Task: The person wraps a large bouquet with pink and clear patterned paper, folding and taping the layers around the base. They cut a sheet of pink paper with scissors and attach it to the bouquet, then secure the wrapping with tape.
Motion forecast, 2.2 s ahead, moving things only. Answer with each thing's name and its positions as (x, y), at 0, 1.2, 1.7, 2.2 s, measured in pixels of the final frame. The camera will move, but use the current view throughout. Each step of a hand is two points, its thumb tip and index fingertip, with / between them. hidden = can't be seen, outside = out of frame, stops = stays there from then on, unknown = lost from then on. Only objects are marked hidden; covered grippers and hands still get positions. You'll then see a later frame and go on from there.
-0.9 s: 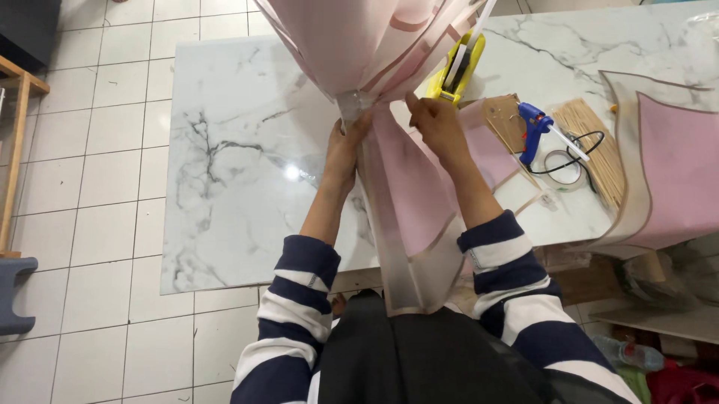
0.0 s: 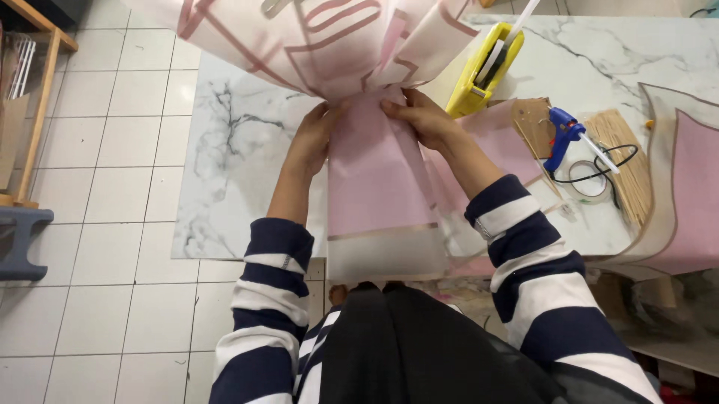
bouquet wrapped in pink patterned paper: (354, 79) (338, 106) (337, 89) (337, 89)
small pink wrapping sheet with clear border: (489, 151) (489, 151) (487, 162) (598, 133)
left hand: (349, 100)/(334, 101) (367, 154)/(362, 136) (436, 140)/(430, 118) (531, 191)/(521, 176)
right hand: (380, 103)/(385, 89) (410, 151)/(406, 143) (472, 186)/(472, 178) (519, 129)/(532, 107)

